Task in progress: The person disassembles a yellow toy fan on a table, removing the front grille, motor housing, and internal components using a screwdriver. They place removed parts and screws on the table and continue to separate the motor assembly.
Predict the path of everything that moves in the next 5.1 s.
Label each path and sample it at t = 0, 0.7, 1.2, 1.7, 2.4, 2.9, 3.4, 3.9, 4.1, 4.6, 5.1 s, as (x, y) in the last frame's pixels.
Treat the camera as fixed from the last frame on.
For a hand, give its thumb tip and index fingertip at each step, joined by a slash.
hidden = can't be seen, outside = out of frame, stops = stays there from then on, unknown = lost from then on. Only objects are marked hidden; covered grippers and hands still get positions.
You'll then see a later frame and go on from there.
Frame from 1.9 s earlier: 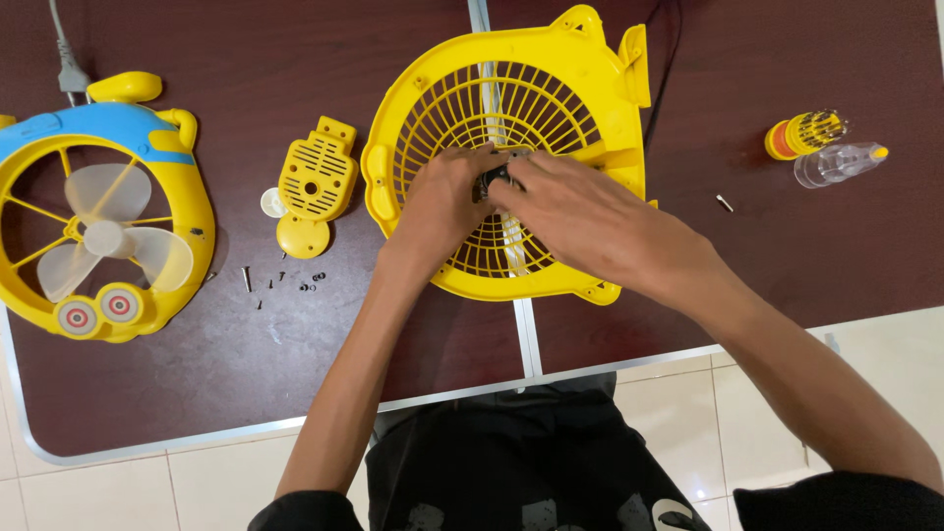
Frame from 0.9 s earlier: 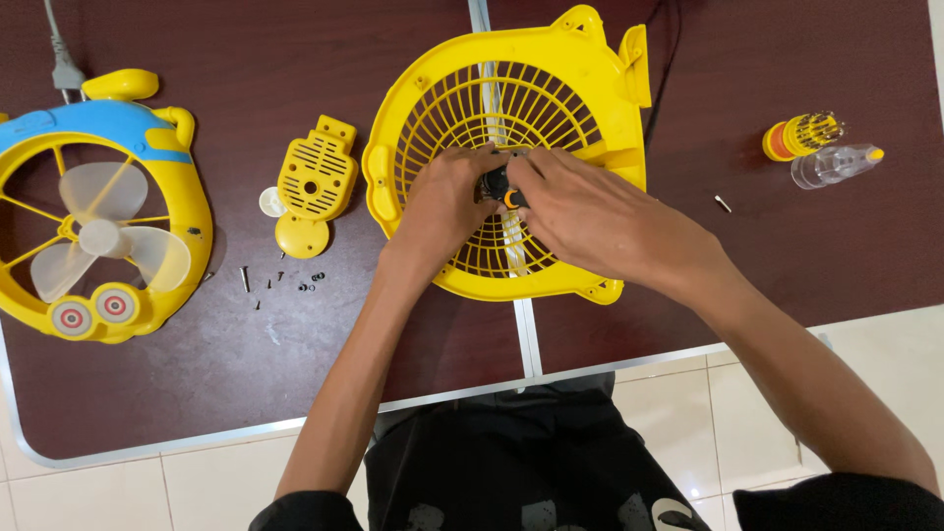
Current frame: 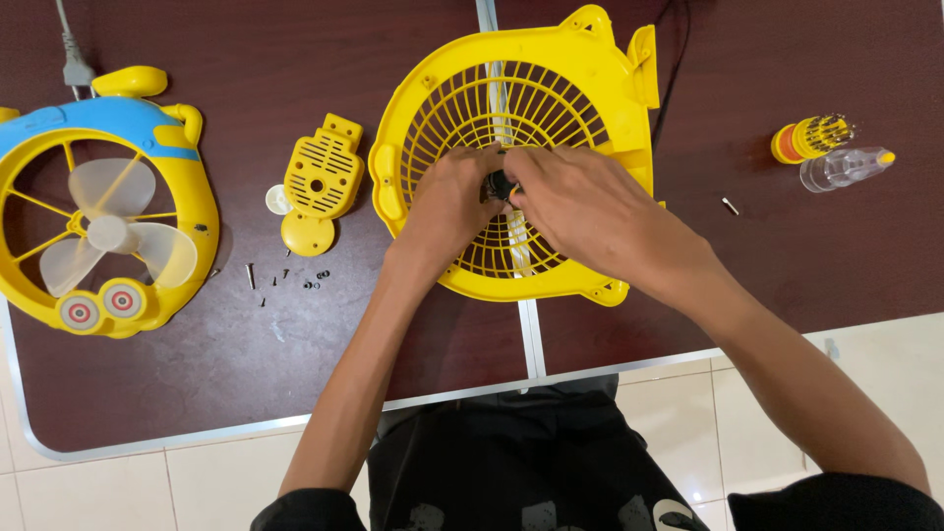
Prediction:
left hand: (505, 206)/(509, 161) (496, 209)/(504, 158) (495, 208)/(508, 161) (500, 202)/(506, 151) (498, 206)/(505, 154) (497, 209)/(506, 158) (496, 208)/(505, 156) (508, 215)/(502, 109) (505, 212)/(505, 120) stops
right hand: (507, 198)/(521, 179) (532, 209)/(514, 175) (521, 211)/(510, 167) (506, 205)/(518, 167) (511, 203)/(495, 162) (543, 191)/(522, 148) (527, 200)/(495, 157) (516, 195)/(502, 123) (534, 187)/(496, 132) (542, 194)/(506, 146) (543, 198)/(514, 155)

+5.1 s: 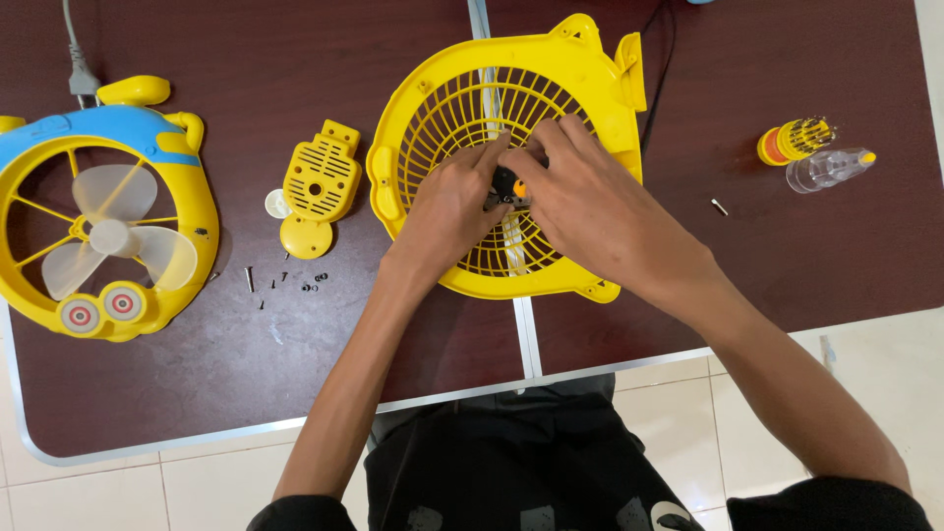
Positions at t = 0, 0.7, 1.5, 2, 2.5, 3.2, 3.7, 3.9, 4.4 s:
orange and black screwdriver: (521, 189) (459, 155) (239, 231) (246, 233) (236, 237) (260, 225) (258, 212) (313, 161) (490, 148)
black motor bracket: (503, 184) (422, 163) (250, 247) (262, 233) (249, 225) stops
left hand: (508, 211)/(503, 130) (430, 202)/(396, 110) (260, 277)/(214, 225) (251, 268)/(211, 219) (237, 290)/(228, 281) (275, 285)/(269, 275) (268, 265)/(264, 258) (284, 235)/(269, 211) (411, 209)/(407, 184)
right hand: (539, 201)/(510, 159) (466, 159)/(456, 138) (255, 260)/(233, 244) (262, 265)/(243, 247) (253, 269)/(239, 254) (277, 256)/(267, 245) (277, 249)/(264, 236) (316, 204)/(306, 187) (483, 188)/(491, 174)

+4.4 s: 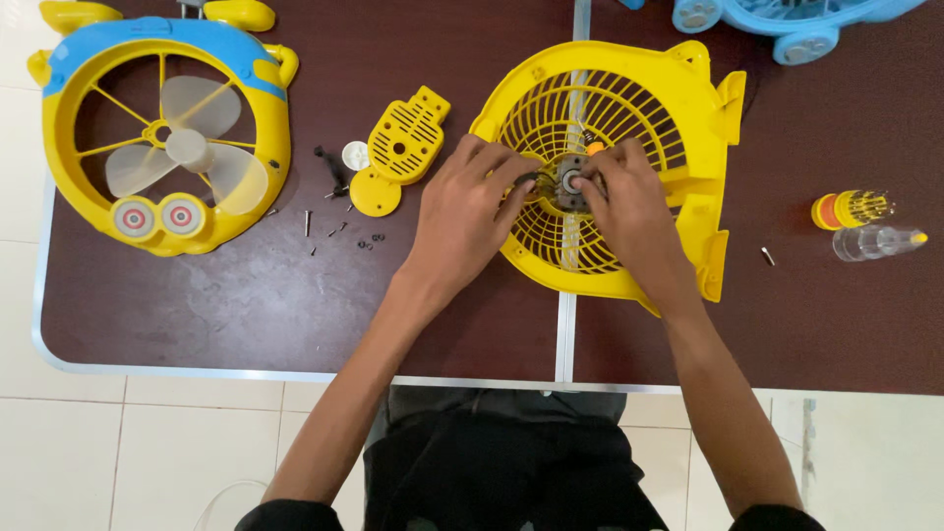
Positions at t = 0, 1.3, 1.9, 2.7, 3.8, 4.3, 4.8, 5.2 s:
orange and black screwdriver: (596, 149) (381, 177) (385, 178) (388, 180) (392, 180) (391, 180) (393, 181) (445, 150)
metal motor rotor with shaft: (572, 181) (380, 220) (384, 222) (385, 222) (386, 223) (386, 222) (386, 223) (414, 190)
small black shaft washer: (378, 236) hidden hidden hidden hidden hidden hidden (372, 198)
left hand: (527, 187)/(535, 162) (357, 254)/(347, 234) (351, 249)/(352, 237) (362, 240)/(360, 229) (366, 233)/(363, 229) (359, 237)/(353, 223) (367, 238)/(365, 227) (380, 207)/(377, 188)
right hand: (577, 186)/(588, 174) (375, 219)/(380, 206) (381, 220)/(383, 208) (382, 221)/(384, 210) (386, 222)/(390, 211) (386, 221)/(388, 210) (387, 223)/(389, 212) (428, 192)/(430, 182)

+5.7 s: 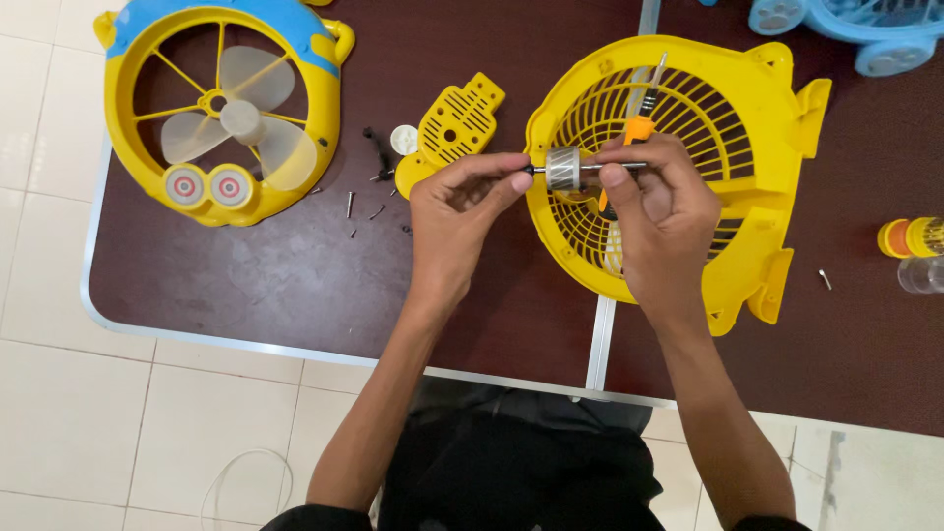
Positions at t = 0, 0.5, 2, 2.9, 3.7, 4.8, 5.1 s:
orange and black screwdriver: (637, 133) (707, 150) (693, 174) (670, 182) (628, 189) (676, 175) (682, 178)
metal motor rotor with shaft: (563, 168) (627, 179) (641, 194) (628, 204) (597, 206) (624, 207) (626, 207)
small black shaft washer: (531, 170) (598, 180) (620, 193) (611, 202) hidden hidden hidden
left hand: (524, 181)/(521, 160) (588, 194)/(590, 167) (613, 205)/(617, 182) (603, 211)/(604, 190) (615, 235)/(608, 178) (616, 228)/(634, 181) (614, 229)/(635, 179)
right hand: (606, 169)/(603, 161) (677, 183)/(673, 175) (680, 198)/(666, 200) (665, 208)/(649, 215) (629, 212)/(614, 226) (640, 222)/(652, 200) (643, 221)/(658, 197)

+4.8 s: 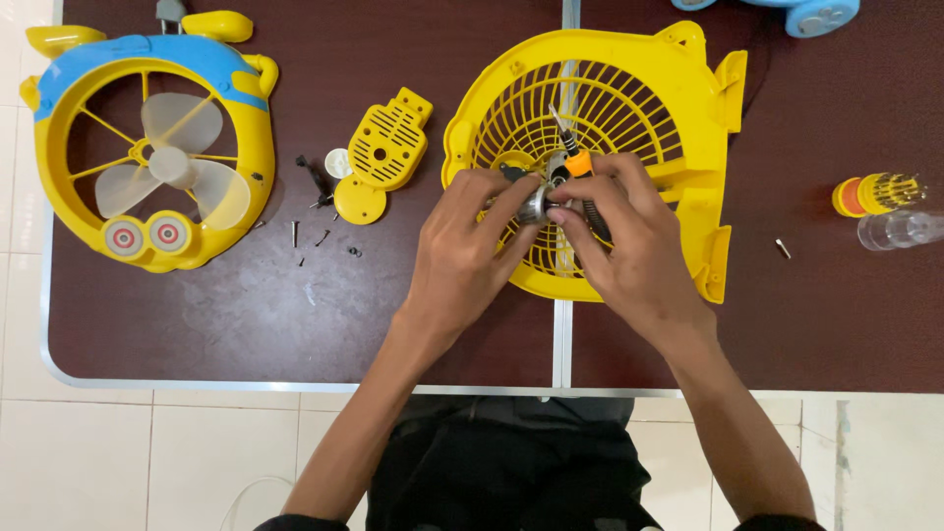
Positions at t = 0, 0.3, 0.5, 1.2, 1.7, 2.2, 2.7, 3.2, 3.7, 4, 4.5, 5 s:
orange and black screwdriver: (580, 165) (586, 168) (582, 171) (574, 171) (574, 176) (522, 165) (361, 238) (349, 228) (354, 229) (355, 227) (349, 224) (341, 231)
metal motor rotor with shaft: (534, 205) (536, 204) (538, 208) (535, 213) (537, 213) (467, 201) (264, 234) (255, 245) stops
left hand: (533, 226)/(533, 179) (532, 228)/(535, 176) (530, 227)/(540, 180) (532, 234)/(538, 188) (535, 234)/(544, 185) (477, 222)/(452, 177) (274, 242)/(255, 215) (262, 243)/(246, 237) (255, 243)/(245, 239) stops
right hand: (554, 218)/(561, 194) (556, 216)/(564, 191) (559, 216)/(567, 195) (555, 217)/(564, 205) (557, 226)/(560, 208) (492, 229)/(495, 185) (368, 273)/(357, 258) (354, 262)/(348, 245) (357, 264)/(352, 247) (357, 263)/(351, 244) (355, 260)/(354, 248) (350, 264)/(343, 251)

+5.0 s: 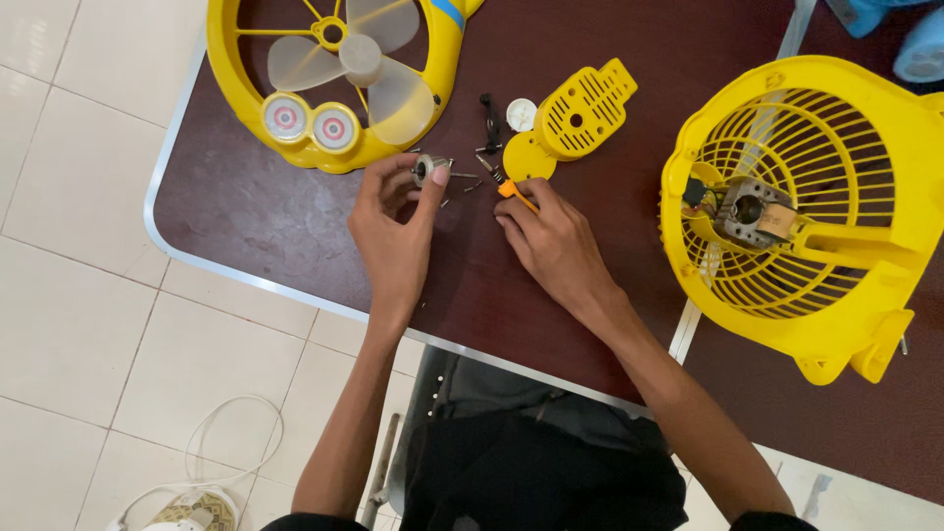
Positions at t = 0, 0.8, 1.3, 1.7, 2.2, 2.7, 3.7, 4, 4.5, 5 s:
orange and black screwdriver: (507, 189) (510, 186) (556, 157) (585, 153) (613, 146) (634, 164) (685, 166) (684, 178) (734, 173) (848, 201)
metal motor rotor with shaft: (431, 171) (431, 170) (451, 172) (481, 172) (502, 177) (535, 183) (567, 181) (573, 182) (610, 184) (714, 205)
small black shaft spacer: hidden hidden (525, 182) (553, 179) (579, 178) (599, 192) (635, 183) (641, 186) (705, 195) (851, 230)
left hand: (440, 171)/(420, 160) (438, 171)/(418, 160) (448, 173)/(443, 161) (473, 171)/(479, 162) (498, 181)/(499, 160) (528, 185)/(534, 166) (555, 181)/(565, 166) (558, 181)/(573, 171) (599, 185)/(603, 174) (711, 207)/(702, 188)
right hand: (501, 225)/(503, 210) (501, 225)/(502, 206) (522, 190)/(533, 177) (548, 187)/(555, 172) (572, 182)/(583, 166) (585, 197)/(604, 179) (636, 190)/(651, 167) (640, 199)/(657, 174) (674, 207)/(697, 197) (790, 238)/(806, 218)

